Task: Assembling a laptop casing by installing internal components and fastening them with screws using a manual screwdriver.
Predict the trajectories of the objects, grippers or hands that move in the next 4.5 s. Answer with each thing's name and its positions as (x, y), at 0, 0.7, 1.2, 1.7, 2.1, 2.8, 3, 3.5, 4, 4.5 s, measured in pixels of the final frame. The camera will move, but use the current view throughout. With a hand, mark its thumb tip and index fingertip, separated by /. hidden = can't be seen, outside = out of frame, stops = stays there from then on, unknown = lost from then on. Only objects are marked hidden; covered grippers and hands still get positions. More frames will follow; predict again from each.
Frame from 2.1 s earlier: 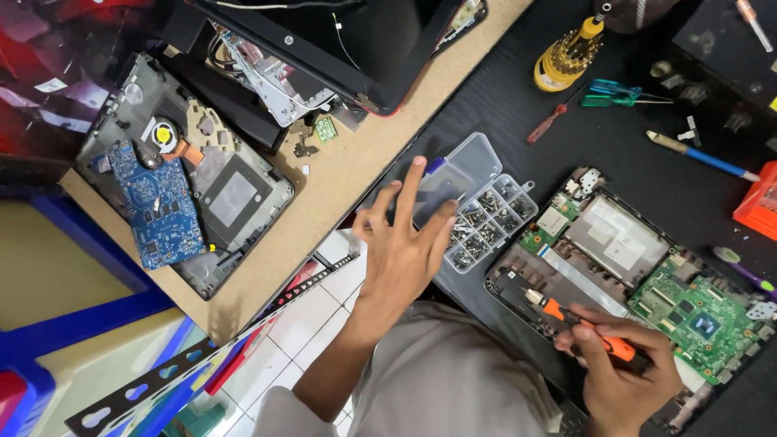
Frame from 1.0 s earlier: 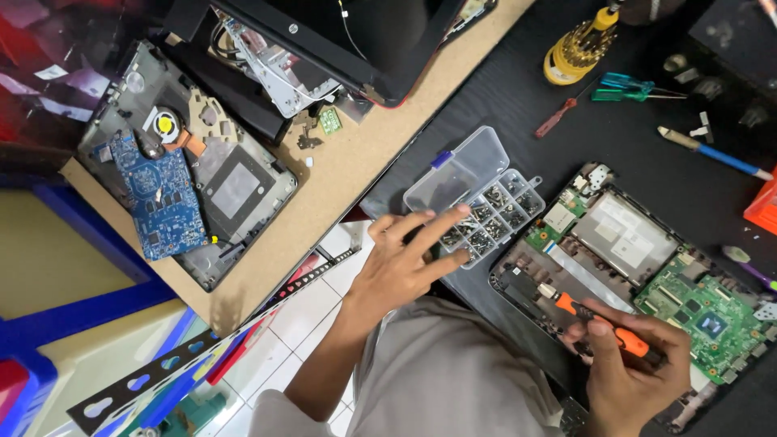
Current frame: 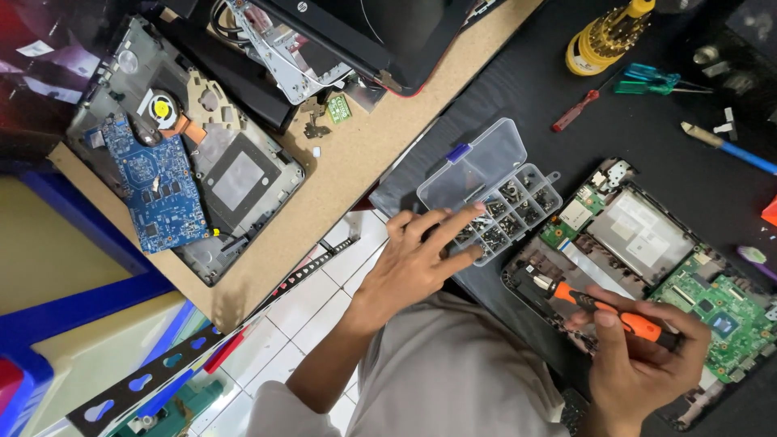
orange and black screwdriver: (605, 312) (612, 306) (536, 273) (523, 266) (540, 274) (569, 276) (575, 278) (598, 294) (595, 288) (587, 281)
tiny metal screw: hidden hidden hidden hidden hidden (487, 252) (489, 253) (500, 264) (511, 269) (513, 273)
left hand: (428, 233)/(476, 253) (431, 234)/(470, 253) (446, 233)/(467, 251) (448, 235)/(469, 249) (442, 240)/(468, 247) (480, 251)/(481, 252) (481, 252)/(486, 255) (492, 260)/(495, 259) (503, 268)/(505, 263) (504, 270)/(510, 265)
right hand: (609, 304)/(638, 311) (611, 292)/(672, 310) (523, 277)/(581, 301) (510, 274)/(558, 285) (527, 276)/(582, 296) (569, 272)/(631, 295) (576, 274)/(643, 297) (609, 286)/(672, 318) (625, 288)/(665, 305) (610, 281)/(645, 292)

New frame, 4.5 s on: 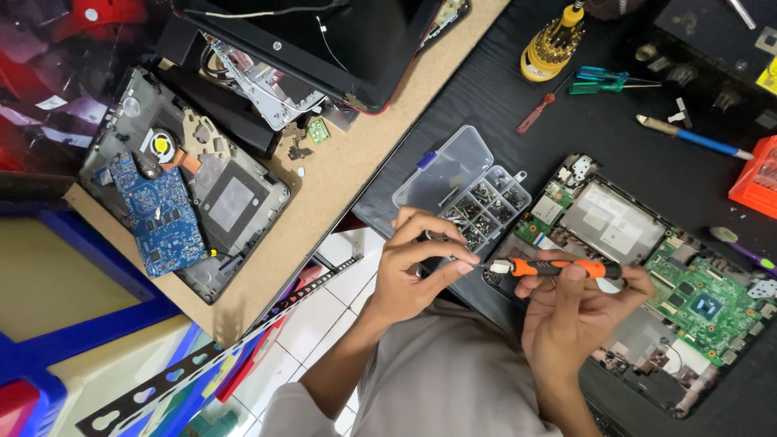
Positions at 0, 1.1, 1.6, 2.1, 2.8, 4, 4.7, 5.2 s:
orange and black screwdriver: (556, 268) (648, 332) outside outside outside outside outside outside
tiny metal screw: (478, 263) (561, 295) (722, 365) outside hidden hidden hidden hidden
left hand: (470, 262)/(475, 257) (549, 281)/(559, 289) (716, 352)/(723, 353) outside (759, 380)/(763, 328) (748, 371)/(759, 326) (745, 365)/(759, 324) (751, 364)/(763, 324)
right hand: (576, 266)/(611, 274) (679, 339)/(731, 366) outside outside outside outside outside outside

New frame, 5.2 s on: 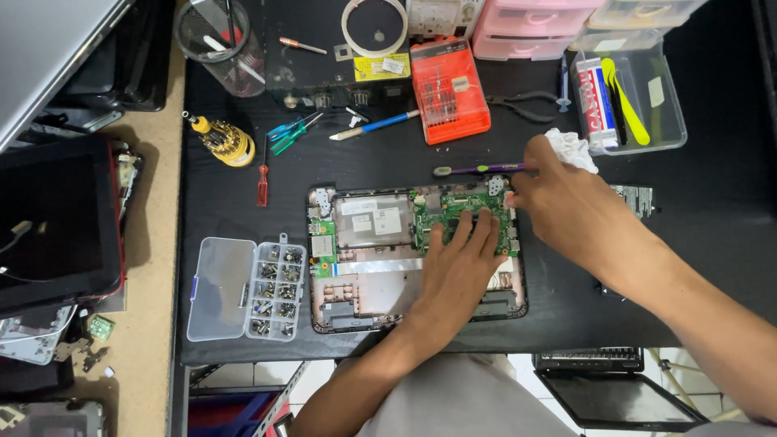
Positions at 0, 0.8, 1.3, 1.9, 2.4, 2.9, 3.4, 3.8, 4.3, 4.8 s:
orange and black screwdriver: (514, 197) (514, 199) (548, 190) (554, 204) (545, 201) (541, 199) (517, 198) (516, 199) (515, 199) (522, 199)
right hand: (525, 199)/(529, 195) (546, 201)/(528, 199) (552, 200)/(552, 183) (554, 210)/(555, 193) (545, 208)/(548, 189) (539, 206)/(544, 189) (548, 203)/(535, 207) (551, 205)/(526, 210) (557, 200)/(518, 205) (552, 206)/(528, 199)

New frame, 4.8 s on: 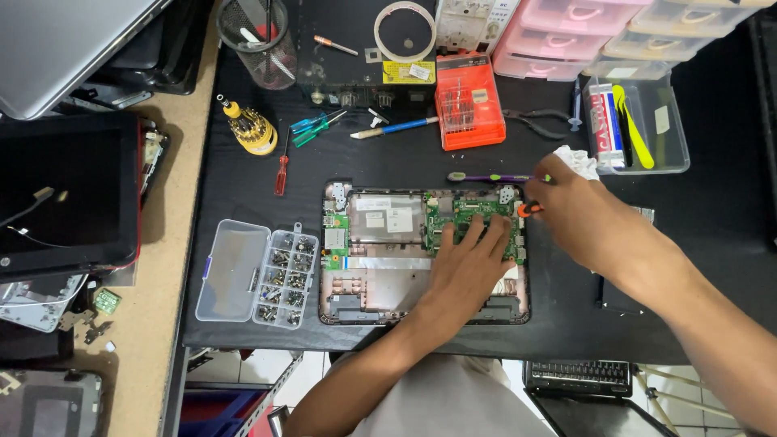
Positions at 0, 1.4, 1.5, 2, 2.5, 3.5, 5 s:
orange and black screwdriver: (531, 208) (455, 274) (423, 262) (285, 223) (276, 226) (360, 229) (586, 325)
left hand: (512, 262)/(506, 219) (253, 297)/(245, 278) (262, 293)/(253, 276) (294, 282)/(264, 255) (287, 282)/(261, 257) (286, 244)/(282, 238) (454, 319)/(443, 281)
right hand: (559, 216)/(537, 208) (454, 288)/(449, 261) (429, 278)/(418, 254) (272, 224)/(281, 220) (264, 231)/(269, 227) (346, 228)/(353, 225) (583, 323)/(580, 304)

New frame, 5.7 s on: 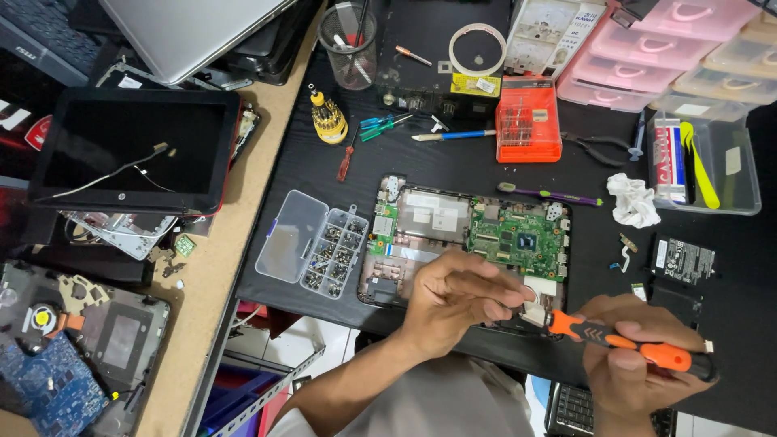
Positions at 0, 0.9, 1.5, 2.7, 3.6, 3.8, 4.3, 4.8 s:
orange and black screwdriver: (617, 341) (554, 333) (663, 245) (579, 215) (579, 213) (576, 217) (582, 217) (576, 220)
left hand: (500, 310)/(494, 269) (481, 311)/(469, 255) (547, 283)/(551, 261) (554, 286)/(555, 244) (561, 286)/(558, 248) stops
right hand: (621, 348)/(623, 323) (543, 339)/(565, 325) (654, 253)/(654, 241) (583, 232)/(564, 207) (578, 214)/(595, 227) (579, 231)/(591, 233) (580, 224)/(591, 231) (577, 224)/(586, 230)

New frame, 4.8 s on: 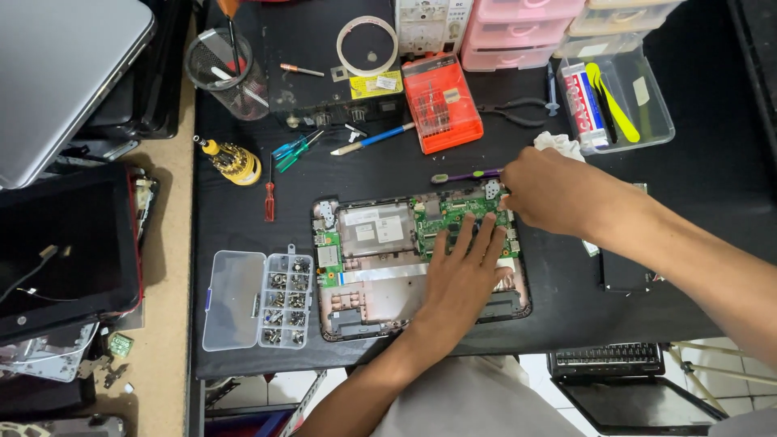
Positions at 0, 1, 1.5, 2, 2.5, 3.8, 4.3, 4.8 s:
orange and black screwdriver: (507, 200) (567, 230) (581, 257) (555, 248) (535, 260) stops
purple and green toothbrush: (481, 175) (481, 175) (481, 175) (481, 175) (482, 174) (467, 222) (481, 203) (467, 210)
left hand: (514, 267)/(503, 229) (454, 262)/(455, 212) (452, 262)/(451, 204) (444, 263)/(454, 207) (434, 272)/(427, 208) (432, 273)/(415, 217) (432, 270)/(422, 223) (428, 271)/(420, 221)
right hand: (512, 200)/(523, 202) (557, 236)/(557, 221) (569, 251)/(567, 240) (554, 260)/(552, 230) (529, 179)/(521, 168) (519, 200)/(485, 207) (522, 195)/(500, 193) (476, 194)/(487, 200)

